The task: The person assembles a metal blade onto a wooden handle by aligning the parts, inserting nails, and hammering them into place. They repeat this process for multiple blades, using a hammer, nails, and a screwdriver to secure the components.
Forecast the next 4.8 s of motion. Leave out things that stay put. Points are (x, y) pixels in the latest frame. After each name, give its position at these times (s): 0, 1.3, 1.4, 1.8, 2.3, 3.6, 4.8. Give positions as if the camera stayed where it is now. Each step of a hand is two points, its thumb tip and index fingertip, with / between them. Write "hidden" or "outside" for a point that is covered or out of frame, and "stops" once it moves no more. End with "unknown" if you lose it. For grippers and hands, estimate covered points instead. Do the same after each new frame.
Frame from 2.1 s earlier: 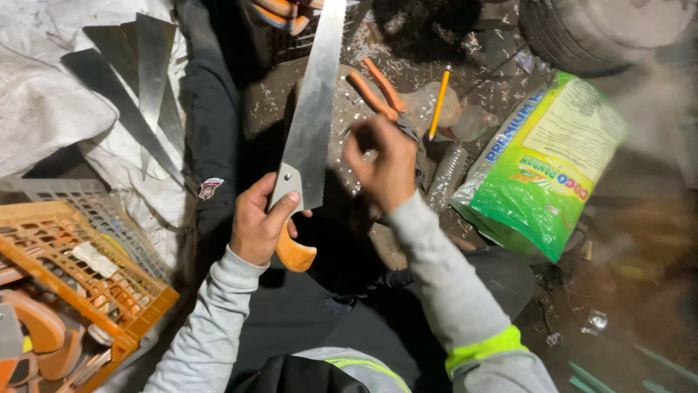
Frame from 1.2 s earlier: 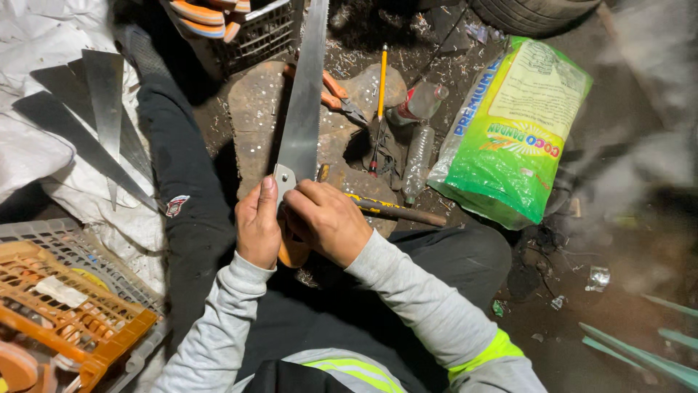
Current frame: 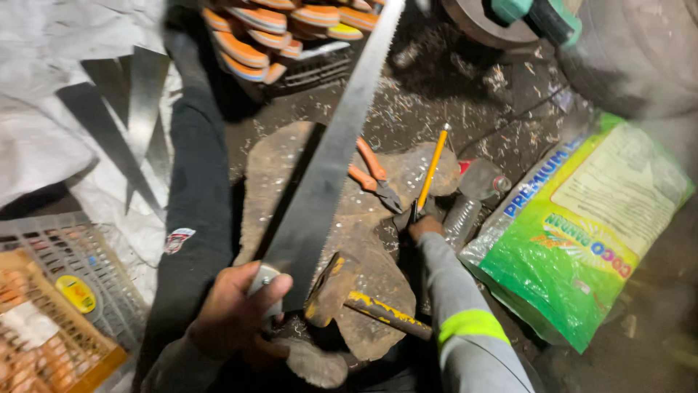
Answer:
hand saw with orange and grey handle: (318, 186) (230, 201) (241, 208) (253, 243) (250, 254) (263, 255) (263, 250)
red and black screwdriver: (416, 213) (458, 284) (468, 336) (294, 390) outside outside outside
left hand: (287, 281)/(283, 294) (228, 282)/(231, 293) (235, 286)/(233, 301) (225, 317)/(200, 327) (220, 331)/(203, 336) (220, 331)/(217, 331) (219, 328)/(211, 329)
right hand: (409, 225)/(421, 224) (459, 287)/(454, 280) (416, 350)/(427, 333) outside outside outside outside

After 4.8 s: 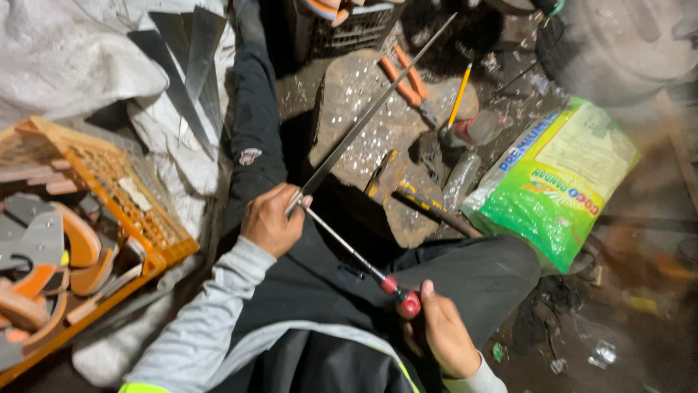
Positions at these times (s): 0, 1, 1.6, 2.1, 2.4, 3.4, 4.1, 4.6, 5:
hand saw with orange and grey handle: (351, 135) (353, 142) (361, 145) (352, 140) (368, 148) (352, 118) (361, 125) stops
left hand: (306, 196)/(298, 198) (305, 204)/(306, 193) (311, 206)/(309, 189) (310, 201)/(307, 193) (315, 204)/(315, 193) (318, 182)/(314, 169) (317, 188)/(316, 172) stops
right hand: (417, 276)/(393, 295) (417, 312)/(430, 288) (428, 289)/(410, 282) (412, 320)/(418, 293) (415, 299)/(396, 303) (389, 297)/(384, 290) (394, 300)/(383, 305) (394, 302)/(394, 303) (398, 301)/(404, 271)

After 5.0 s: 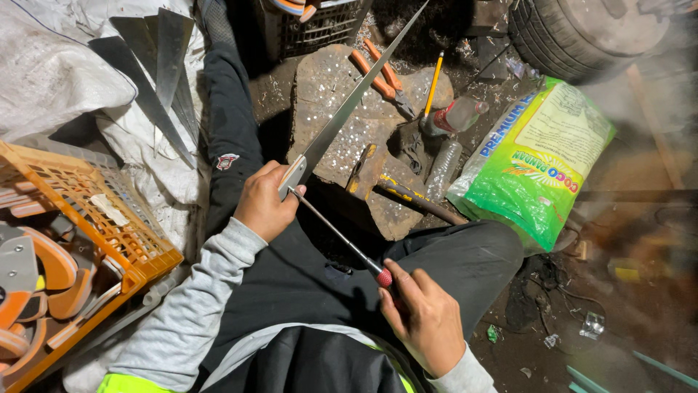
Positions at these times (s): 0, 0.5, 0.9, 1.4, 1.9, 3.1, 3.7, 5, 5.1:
hand saw with orange and grey handle: (337, 120) (345, 129) (333, 140) (338, 146) (339, 147) (332, 149) stops
red and black screwdriver: (358, 253) (368, 252) (360, 256) (362, 258) (361, 259) (355, 263) (355, 260) (362, 244) (368, 243)
left hand: (301, 185)/(298, 172) (310, 194)/(302, 174) (305, 198)/(298, 184) (302, 205)/(291, 201) (302, 203)/(289, 206) (290, 207)/(284, 204) stops
right hand: (386, 293)/(389, 262) (415, 278)/(385, 287) (405, 286)/(398, 289) (411, 280)/(396, 293) (415, 269)/(386, 299) (389, 296)/(390, 282) (404, 270)/(388, 303) (407, 286)/(415, 263) (420, 252)/(405, 271)

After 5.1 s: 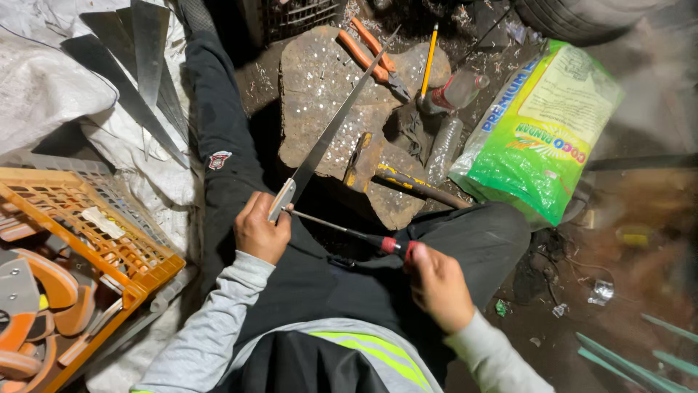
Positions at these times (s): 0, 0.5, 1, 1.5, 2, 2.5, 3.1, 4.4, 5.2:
hand saw with orange and grey handle: (322, 144) (323, 146) (320, 149) (322, 152) (318, 158) (318, 152) (323, 147) stops
red and black screwdriver: (365, 237) (350, 265) (352, 259) (351, 255) (348, 258) (347, 249) (359, 244) (357, 254) (357, 254)
right hand: (418, 244)/(404, 263) (373, 289)/(384, 264) (368, 284)/(378, 276) (375, 273)/(382, 268) (368, 281)/(370, 262) (373, 269)/(370, 249) (366, 261)/(366, 245) (381, 280)/(390, 274) (363, 272)/(367, 264)

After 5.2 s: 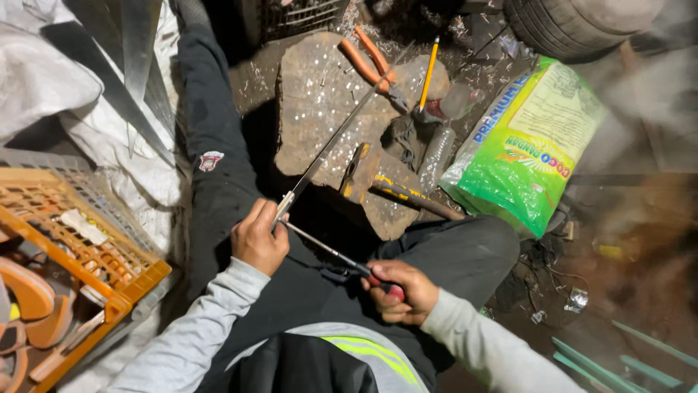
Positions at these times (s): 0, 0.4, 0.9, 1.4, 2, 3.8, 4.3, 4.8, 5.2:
red and black screwdriver: (352, 263) (353, 263) (350, 265) (350, 262) (347, 263) (479, 176) (453, 175) (396, 142) (396, 142)
right hand: (358, 283)/(362, 274) (373, 282)/(375, 280) (367, 286)/(372, 272) (373, 288)/(375, 277) (372, 288)/(372, 278) (472, 195)/(468, 194) (449, 193)/(448, 196) (430, 157)/(455, 143) (428, 109)/(459, 100)

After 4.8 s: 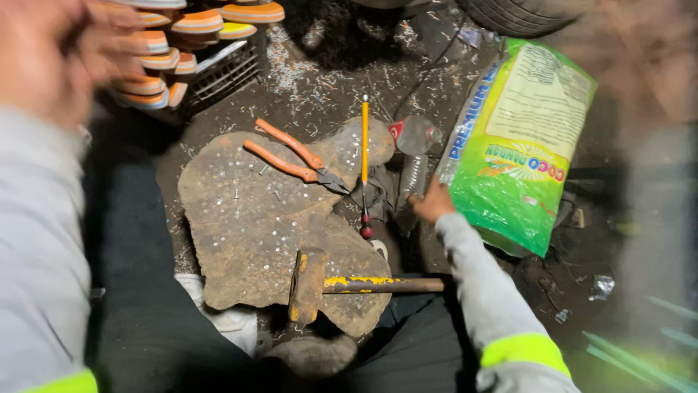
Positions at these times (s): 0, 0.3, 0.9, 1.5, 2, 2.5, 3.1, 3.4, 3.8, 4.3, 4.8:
plastic Coca-Cola bottle of screws: (412, 135) (411, 131) (459, 147) (341, 232) (341, 234) (340, 228) (337, 231) (337, 232) (334, 238) (333, 229) (416, 184)
right hand: (406, 198)/(432, 172) (392, 142)/(427, 122) (440, 156)/(496, 124) (322, 230)/(329, 182) (320, 244)/(320, 184) (317, 235)/(319, 187) (317, 244)/(323, 194) (320, 243)/(321, 201) (318, 245)/(323, 201) (327, 242)/(321, 184) (410, 205)/(436, 144)

